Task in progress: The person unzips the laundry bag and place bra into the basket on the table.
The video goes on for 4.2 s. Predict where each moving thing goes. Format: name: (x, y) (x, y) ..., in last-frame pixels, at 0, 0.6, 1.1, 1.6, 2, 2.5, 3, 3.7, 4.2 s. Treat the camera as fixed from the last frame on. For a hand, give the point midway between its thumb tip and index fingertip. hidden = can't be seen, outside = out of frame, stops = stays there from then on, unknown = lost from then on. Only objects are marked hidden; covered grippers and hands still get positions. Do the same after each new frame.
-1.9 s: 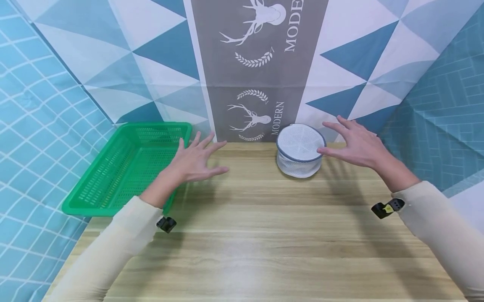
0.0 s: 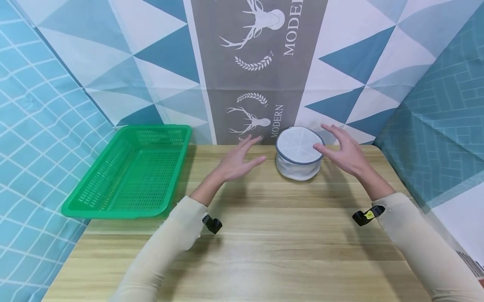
left hand: (259, 146) (267, 141) (274, 141) (278, 142) (278, 142) (278, 144) (279, 145) (279, 146) (280, 150)

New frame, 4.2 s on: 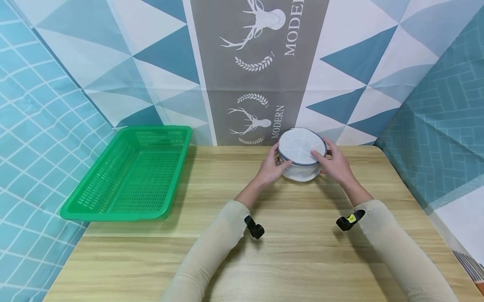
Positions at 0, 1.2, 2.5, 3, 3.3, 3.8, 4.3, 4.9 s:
white round mesh laundry bag: (302, 154) (300, 154) (296, 159) (296, 159) (296, 159) (296, 160) (294, 162) (291, 165)
left hand: (281, 151) (279, 154) (275, 158) (276, 156) (277, 156) (277, 157) (275, 159) (272, 161)
right hand: (316, 143) (315, 147) (311, 151) (311, 148) (311, 149) (311, 149) (309, 151) (306, 154)

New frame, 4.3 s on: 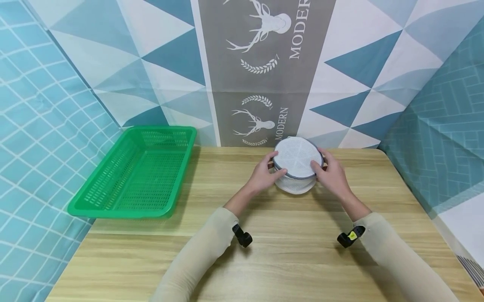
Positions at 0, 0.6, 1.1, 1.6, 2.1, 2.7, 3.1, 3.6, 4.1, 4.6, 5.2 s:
white round mesh laundry bag: (297, 164) (294, 166) (293, 166) (292, 166) (291, 168) (288, 170) (286, 171) (283, 173) (282, 173) (282, 173) (279, 176)
left hand: (278, 161) (275, 162) (271, 159) (270, 158) (268, 159) (265, 161) (262, 163) (259, 164) (256, 162) (256, 163) (253, 165)
right hand: (312, 153) (309, 156) (311, 154) (310, 155) (308, 157) (305, 159) (302, 160) (300, 161) (301, 160) (301, 161) (298, 163)

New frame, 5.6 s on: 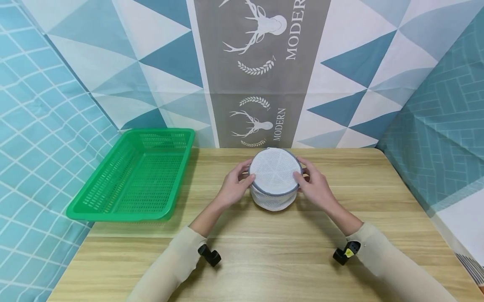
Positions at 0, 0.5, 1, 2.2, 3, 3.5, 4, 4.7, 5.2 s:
left hand: (249, 168) (246, 170) (245, 171) (244, 168) (240, 170) (244, 165) (243, 166) (242, 172) (241, 163)
right hand: (293, 165) (289, 167) (289, 168) (275, 187) (277, 186) (273, 190) stops

